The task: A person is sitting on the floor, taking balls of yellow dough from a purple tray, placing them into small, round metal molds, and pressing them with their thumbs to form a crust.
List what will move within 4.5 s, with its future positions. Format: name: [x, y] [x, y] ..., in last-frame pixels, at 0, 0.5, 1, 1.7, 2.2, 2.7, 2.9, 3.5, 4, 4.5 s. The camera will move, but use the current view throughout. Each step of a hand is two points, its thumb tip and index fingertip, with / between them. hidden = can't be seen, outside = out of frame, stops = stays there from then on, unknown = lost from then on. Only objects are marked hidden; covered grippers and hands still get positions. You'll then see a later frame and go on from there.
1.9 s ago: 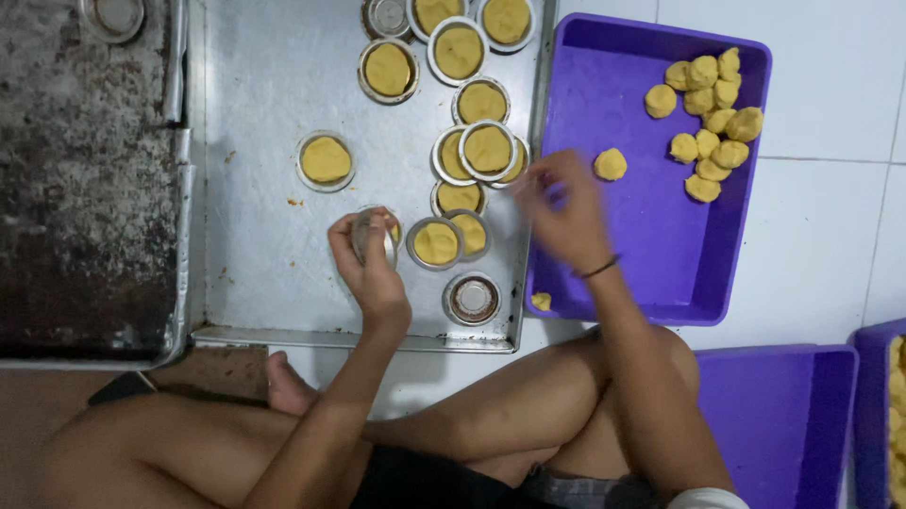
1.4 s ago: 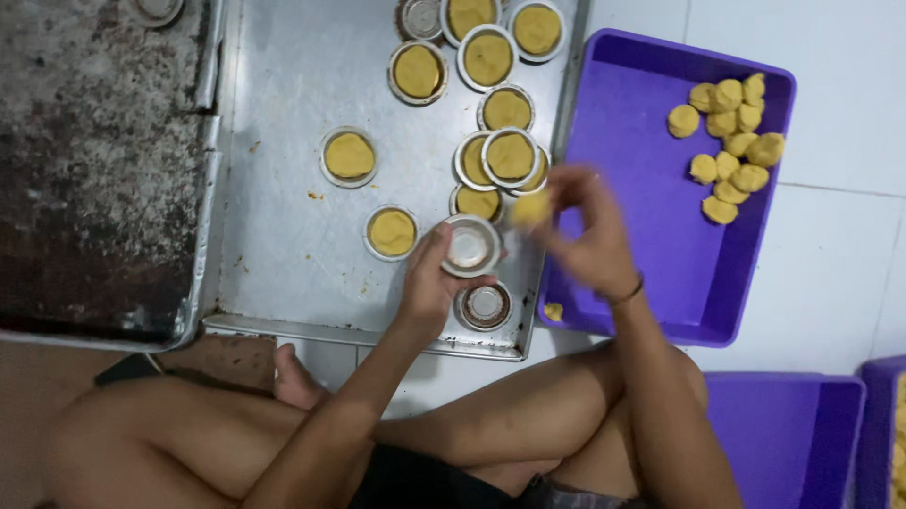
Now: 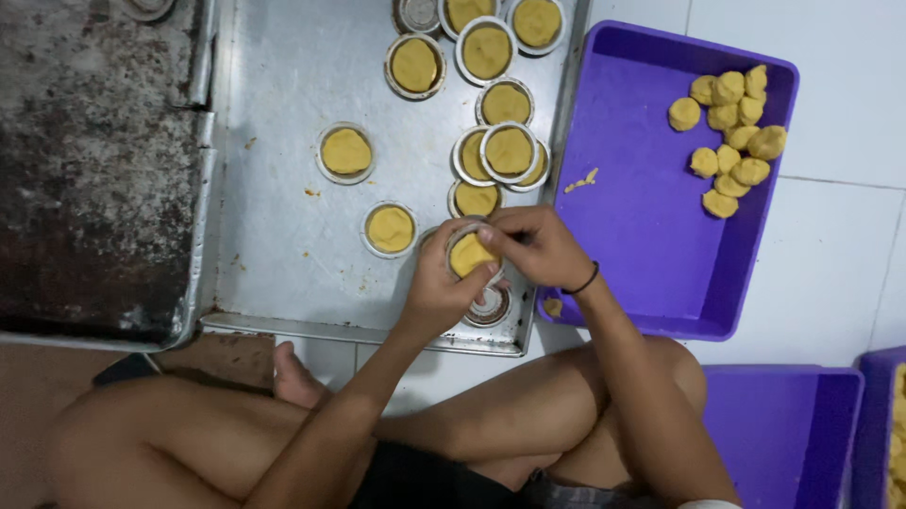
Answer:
round metal mold: [474, 253] [458, 187] [427, 185] stops
round metal mold: [486, 301] [486, 301] [486, 301] [496, 304] [495, 268] [463, 239] [474, 239] [478, 241] [474, 236] [421, 186]
yellow dough ball: [471, 254] [461, 187] [427, 185] stops
yellow dough ball: [704, 161] [704, 161] [704, 161] [721, 140] [581, 162] [452, 244] [469, 241] [472, 242] [473, 238] [421, 186]
left hand: [496, 263]/[488, 224] [520, 291]/[487, 240] [489, 309]/[507, 279] [479, 298]/[496, 277] [489, 247]/[481, 263] [456, 231]/[458, 220] [453, 228]/[468, 206] [481, 247]/[479, 213] [487, 256]/[468, 205] [431, 214]/[443, 206]
right hand: [480, 232]/[490, 255] [691, 193]/[715, 166] [669, 167]/[708, 148] [709, 150]/[748, 136] [570, 173]/[584, 152] [452, 276]/[477, 176] [476, 241]/[467, 221] [486, 221]/[474, 231] [482, 228]/[478, 233] [606, 160]/[619, 138]

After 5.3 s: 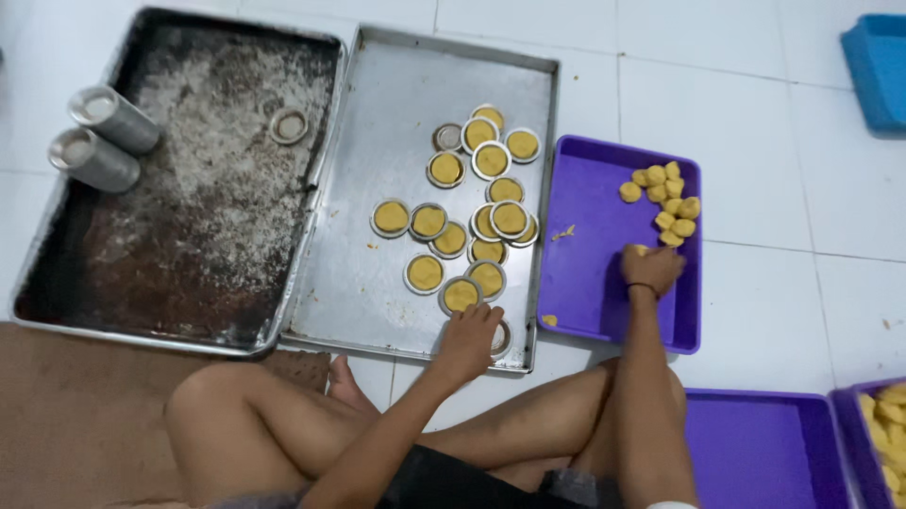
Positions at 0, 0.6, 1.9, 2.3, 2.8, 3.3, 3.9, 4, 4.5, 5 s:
round metal mold: [495, 336] [493, 342] [483, 299] [527, 260] stops
round metal mold: hidden hidden [484, 338] [484, 338] [496, 336] [485, 314] [470, 286] [473, 287] [465, 281] [469, 280]
yellow dough ball: [640, 250] hidden [479, 301] [526, 260] stops
yellow dough ball: [671, 238] [671, 238] [671, 238] [671, 238] [675, 229] [542, 252] [468, 284] stops
left hand: [484, 362]/[498, 319] [483, 346]/[480, 323] [492, 306]/[491, 283] [497, 357]/[481, 316] [495, 357]/[496, 320] [470, 302]/[471, 305] [462, 282]/[471, 289] [470, 288]/[474, 284] [459, 270]/[472, 274] [469, 283]/[471, 271]
right hand: [633, 250]/[653, 254] [509, 305]/[519, 317] [489, 285]/[488, 301] [613, 243]/[635, 233] [671, 235]/[686, 226] [539, 259]/[541, 239] [468, 286]/[467, 262] [474, 276]/[469, 261] [467, 296]/[467, 264] [481, 270]/[470, 258]

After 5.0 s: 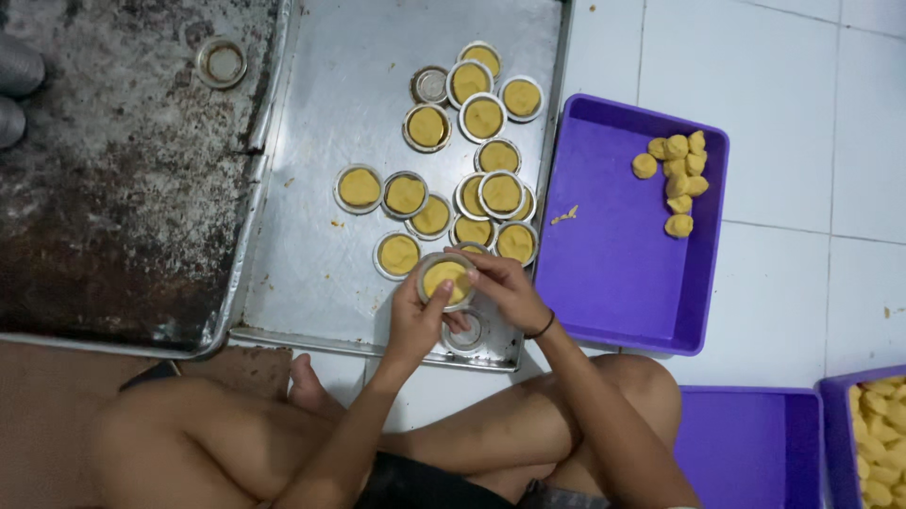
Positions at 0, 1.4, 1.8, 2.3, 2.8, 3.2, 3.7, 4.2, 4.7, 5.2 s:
round metal mold: [446, 281] [456, 244] stops
round metal mold: [463, 331] [424, 278] [440, 252] [429, 252] [426, 285] [457, 257] [455, 269] [449, 286] [452, 288] [443, 279]
yellow dough ball: [446, 281] [454, 244] stops
yellow dough ball: [679, 225] [546, 219] [354, 235] [354, 235] [363, 246] [431, 251] [448, 268] [447, 287] [452, 289] [444, 278]
left hand: [447, 280]/[449, 263] [409, 266]/[419, 263] [425, 274]/[431, 266] [403, 270]/[386, 247] [378, 264]/[346, 231] [442, 264]/[427, 243] [452, 280]/[453, 270] [457, 275]/[454, 276] [438, 268]/[431, 268] [449, 283]/[434, 256]
right hand: [462, 266]/[448, 251] [540, 228]/[548, 209] [484, 258]/[481, 246] [442, 295]/[437, 264] [445, 291]/[423, 266] [472, 264]/[472, 241] [449, 269]/[453, 248] [456, 268]/[444, 254] [451, 275]/[444, 243] [464, 258]/[469, 227]

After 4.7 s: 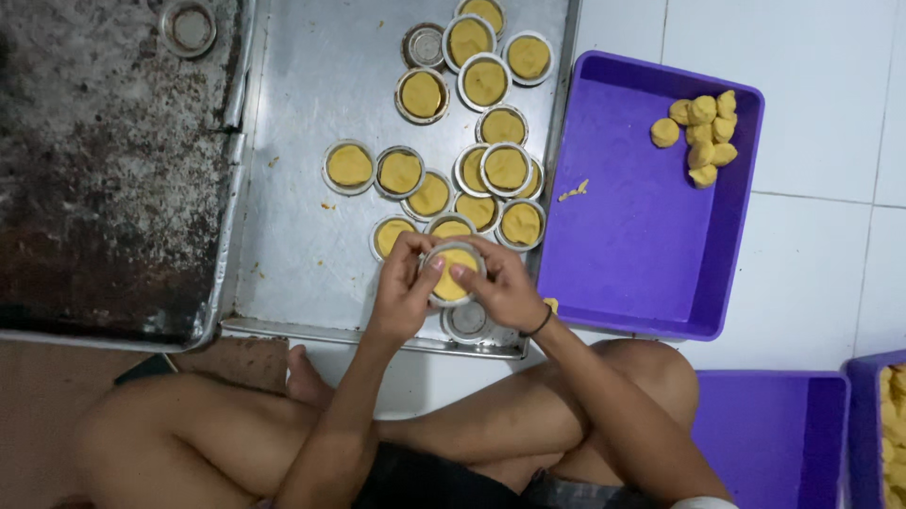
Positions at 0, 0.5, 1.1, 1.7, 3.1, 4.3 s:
round metal mold: [453, 273] [444, 262] [411, 218] stops
round metal mold: [467, 320] [467, 320] [467, 320] [447, 256] [436, 278] [446, 204]
yellow dough ball: [453, 274] [444, 262] [411, 218] stops
yellow dough ball: [702, 175] [702, 175] [596, 214] [452, 266] [441, 289] [446, 204]
yellow dough ball: [701, 154] [701, 154] [701, 154] [701, 154] [701, 154] [435, 257]
left hand: [435, 255]/[429, 255] [448, 270]/[432, 241] [468, 334]/[476, 292] [441, 251]/[449, 243] [440, 253]/[427, 250] [440, 255]/[438, 226]
right hand: [450, 263]/[441, 228] [464, 245]/[469, 209] [665, 165]/[681, 163] [450, 261]/[433, 245] [451, 277]/[465, 267] [445, 257]/[457, 196]

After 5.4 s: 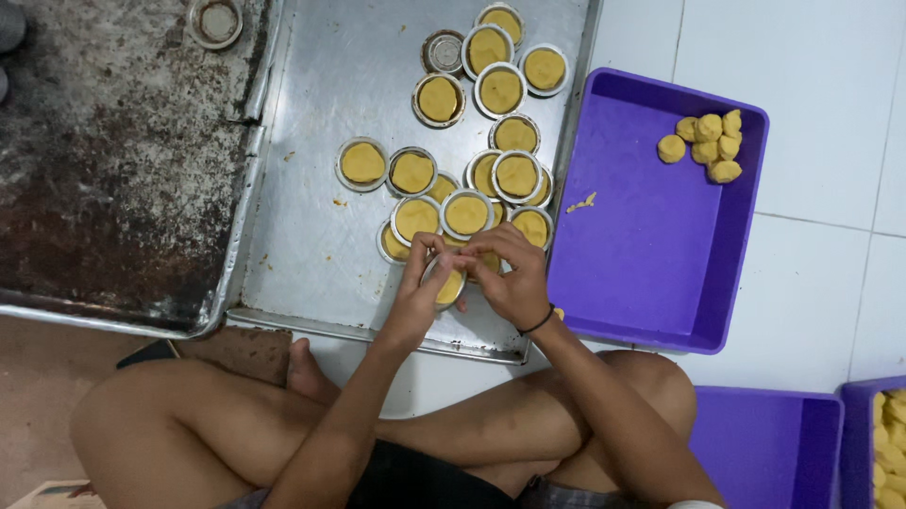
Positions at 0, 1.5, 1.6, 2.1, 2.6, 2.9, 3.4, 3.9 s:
round metal mold: [446, 280] [499, 219] stops
round metal mold: hidden [455, 257] [459, 258] [449, 252] [460, 271] [466, 284] [454, 266] [453, 272]
yellow dough ball: [449, 287] [498, 219] stops
yellow dough ball: [671, 148] [508, 246] [458, 264] [462, 256] [453, 270] [466, 285] [455, 267] [453, 271]
left hand: [441, 254]/[438, 255] [430, 238]/[447, 227] [455, 249]/[458, 231] [425, 239]/[440, 223] [478, 287]/[477, 244] [482, 284]/[488, 244] [445, 254]/[462, 233] [461, 268]/[456, 246]
right hand: [458, 256]/[461, 252] [495, 242]/[518, 216] [453, 266]/[454, 239] [468, 256]/[472, 235] [455, 264]/[464, 283] [463, 264]/[470, 293] [469, 248]/[468, 233] [471, 250]/[474, 252]

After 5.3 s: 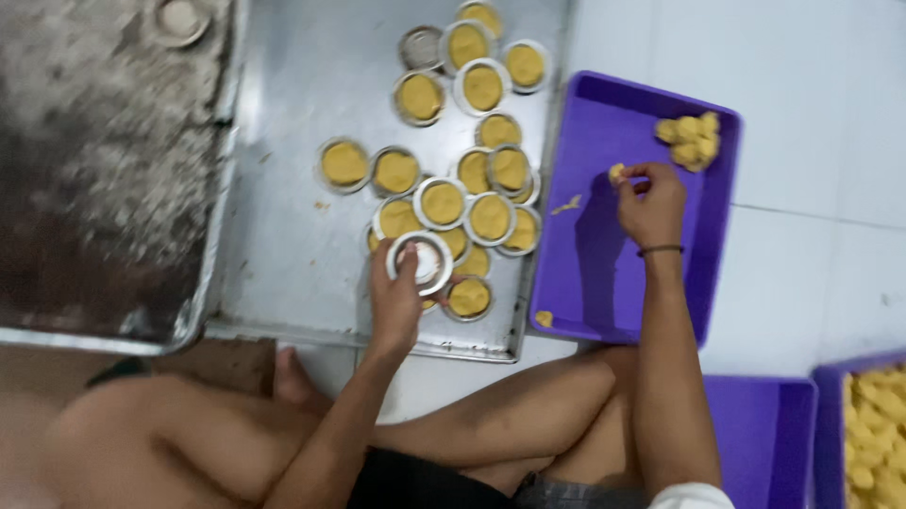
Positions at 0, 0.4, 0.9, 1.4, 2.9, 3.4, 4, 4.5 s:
round metal mold: [420, 263] [427, 262] [432, 265] [435, 264] [439, 289] [445, 292] [458, 282] [458, 282]
yellow dough ball: [617, 174] [495, 210] [519, 222] [433, 265] [442, 294] [441, 293] [451, 281] hidden
yellow dough ball: hidden [697, 165] [697, 165] [697, 165] [697, 165] [697, 165] [697, 158] [665, 174]
left hand: [413, 245]/[408, 237] [415, 252]/[420, 239] [425, 253]/[429, 239] [431, 256]/[437, 243] [439, 259]/[431, 260] [415, 247]/[419, 252] [417, 249]/[410, 248] [421, 253]/[426, 245]
right hand: [620, 180]/[624, 174] [505, 222]/[504, 218] [498, 213]/[505, 212] [441, 281]/[450, 215] [445, 264]/[452, 256] [455, 279]/[466, 275] [671, 159]/[709, 147] [678, 145]/[681, 156]

